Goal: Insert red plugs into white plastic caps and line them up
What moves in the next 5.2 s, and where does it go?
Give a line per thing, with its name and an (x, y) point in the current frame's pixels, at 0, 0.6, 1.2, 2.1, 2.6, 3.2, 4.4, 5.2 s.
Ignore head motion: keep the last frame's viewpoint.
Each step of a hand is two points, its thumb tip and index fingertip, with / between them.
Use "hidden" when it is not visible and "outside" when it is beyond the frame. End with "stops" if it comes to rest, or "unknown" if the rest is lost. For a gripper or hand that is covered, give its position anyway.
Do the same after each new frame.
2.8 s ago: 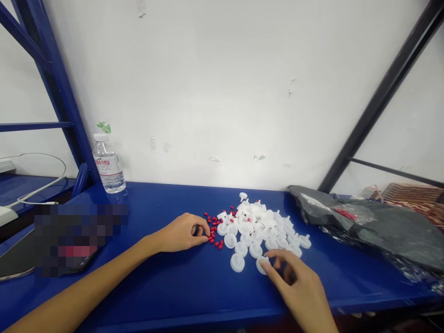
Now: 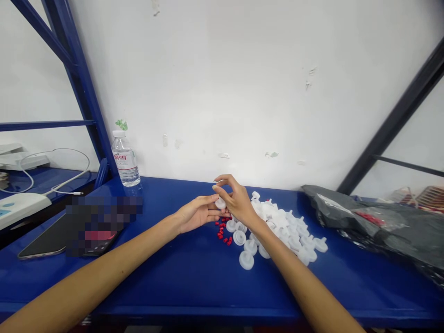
white plastic cap: (221, 203) (209, 193) (194, 186) (176, 179) stops
white plastic cap: (231, 212) (231, 212) (231, 212) (231, 212) (228, 211) (223, 192) (220, 192) (187, 181)
small red plug: hidden hidden (196, 180) (175, 176) stops
small red plug: hidden hidden hidden hidden hidden (212, 189) (214, 192) (187, 176)
left hand: (219, 197)/(223, 202) (213, 189)/(216, 190) (202, 187)/(199, 183) (178, 182)/(175, 174) (217, 210)/(222, 202) (211, 192)/(213, 191) (212, 192)/(213, 190) (186, 178)/(189, 178)
right hand: (215, 187)/(216, 182) (231, 179)/(226, 182) (231, 180)/(227, 185) (222, 200)/(225, 203) (225, 205)/(228, 209) (221, 192)/(220, 187) (217, 196)/(217, 185) (226, 184)/(222, 180)

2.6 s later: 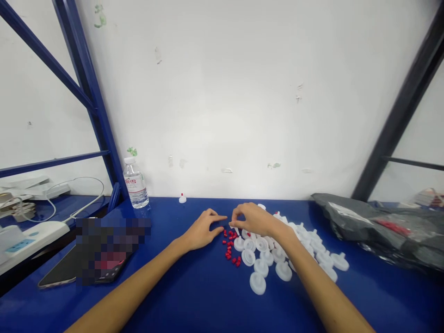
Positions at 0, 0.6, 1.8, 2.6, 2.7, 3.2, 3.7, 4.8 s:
white plastic cap: (234, 228) (227, 209) (223, 209) (193, 198) stops
white plastic cap: (239, 244) (239, 244) (239, 244) (239, 244) (239, 244) (239, 244) (239, 243) (238, 222)
small red plug: hidden (216, 207) (217, 209) (193, 193) stops
small red plug: hidden hidden hidden hidden hidden hidden (229, 231) (227, 213)
left hand: (223, 228)/(229, 219) (216, 209)/(218, 207) (217, 209)/(218, 206) (192, 195)/(195, 195) (191, 195)/(194, 195) (204, 198)/(207, 196) (228, 231)/(231, 232) (229, 216)/(229, 213)
right hand: (231, 222)/(235, 226) (226, 209)/(225, 203) (222, 213)/(221, 201) (229, 200)/(226, 196) (229, 200)/(226, 196) (233, 198)/(229, 197) (237, 242)/(241, 240) (226, 217)/(233, 216)

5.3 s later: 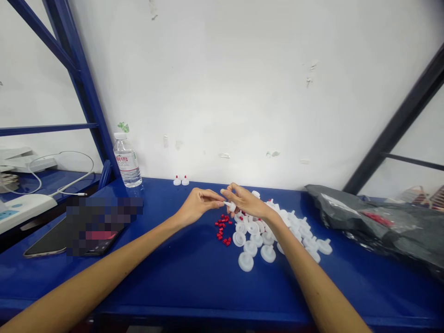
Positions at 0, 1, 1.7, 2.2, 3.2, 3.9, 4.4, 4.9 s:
white plastic cap: (231, 206) (228, 202) (211, 196) (202, 189) (194, 182) stops
white plastic cap: hidden hidden hidden hidden hidden hidden (236, 210) (236, 197)
small red plug: (224, 203) (222, 206) (210, 191) (205, 184) (194, 178) stops
small red plug: hidden hidden hidden hidden hidden hidden (219, 222) (217, 210)
left hand: (224, 205)/(225, 201) (227, 212)/(232, 200) (214, 189)/(213, 194) (206, 187)/(204, 189) (193, 182)/(194, 181) (202, 176)/(205, 175) (221, 225)/(219, 222) (219, 212)/(219, 210)
right hand: (221, 191)/(229, 197) (227, 177)/(216, 183) (236, 171)/(226, 180) (235, 171)/(224, 182) (227, 179)/(217, 189) (230, 185)/(230, 191) (238, 209)/(238, 209) (237, 191)/(243, 196)

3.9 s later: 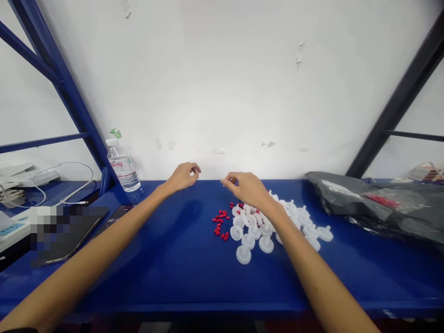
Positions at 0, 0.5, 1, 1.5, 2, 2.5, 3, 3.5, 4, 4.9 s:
white plastic cap: hidden (232, 205) (230, 193) (224, 197) (224, 198) (225, 196) (221, 196) (215, 193) (215, 189) (213, 187)
small red plug: hidden (216, 218) (213, 207) (214, 193) (217, 193) (219, 192) (216, 190) (213, 187) (211, 184) (213, 179)
left hand: (197, 175)/(201, 173) (218, 221)/(217, 218) (215, 209)/(215, 207) (214, 189)/(214, 190) (217, 192)/(219, 193) (218, 193)/(221, 189) (216, 193)/(220, 195) (214, 187)/(217, 190) (210, 183)/(217, 186) (218, 196)/(216, 177)
right hand: (223, 181)/(225, 187) (234, 204)/(234, 204) (230, 186)/(238, 191) (220, 191)/(225, 194) (215, 184)/(220, 190) (215, 183)/(219, 188) (211, 182)/(212, 186) (222, 171)/(214, 185) (213, 194)/(215, 186) (213, 189)/(217, 174)

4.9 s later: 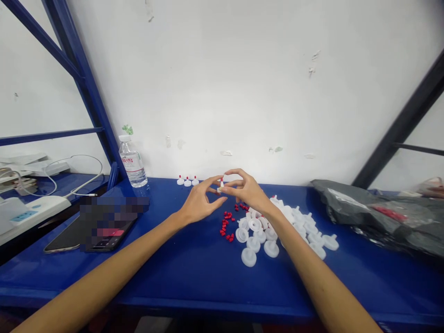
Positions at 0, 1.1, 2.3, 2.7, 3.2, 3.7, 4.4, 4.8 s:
small red plug: (222, 179) (220, 183) hidden hidden (218, 184) (214, 185) (229, 214) hidden
left hand: (226, 197)/(224, 177) (222, 191)/(224, 183) (219, 189)/(222, 191) (219, 184)/(224, 187) (218, 183)/(220, 185) (217, 183)/(216, 186) (228, 213)/(232, 213) (222, 192)/(220, 190)
right hand: (222, 189)/(225, 175) (223, 194)/(224, 176) (219, 197)/(220, 182) (221, 195)/(221, 183) (220, 194)/(221, 182) (223, 191)/(225, 179) stops

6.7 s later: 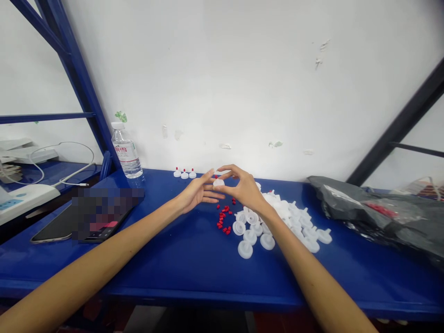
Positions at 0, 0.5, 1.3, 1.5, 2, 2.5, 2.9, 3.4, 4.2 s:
white plastic cap: (219, 183) (219, 186) (205, 177) (205, 176) (201, 175) stops
white plastic cap: (257, 186) (257, 186) (257, 186) (257, 186) (257, 185) (256, 184) (249, 180) (228, 188) (226, 188)
small red plug: (216, 177) (217, 179) (205, 172) (206, 172) (201, 169) stops
small red plug: hidden hidden hidden hidden hidden (219, 206) (219, 194) (220, 189) (219, 187)
left hand: (213, 171)/(222, 183) (221, 183)/(218, 182) (205, 176)/(201, 173) (207, 184)/(208, 179) (208, 188)/(212, 187) (218, 204)/(220, 206) (220, 194)/(221, 196) (220, 187)/(221, 189) (221, 186)/(221, 187)
right hand: (217, 187)/(217, 171) (215, 191)/(218, 171) (226, 182)/(221, 172) (228, 179)/(222, 174) (245, 175)/(239, 173) (254, 186)/(253, 187) (249, 183)/(248, 182) (230, 191)/(231, 185) (226, 193)/(230, 185)

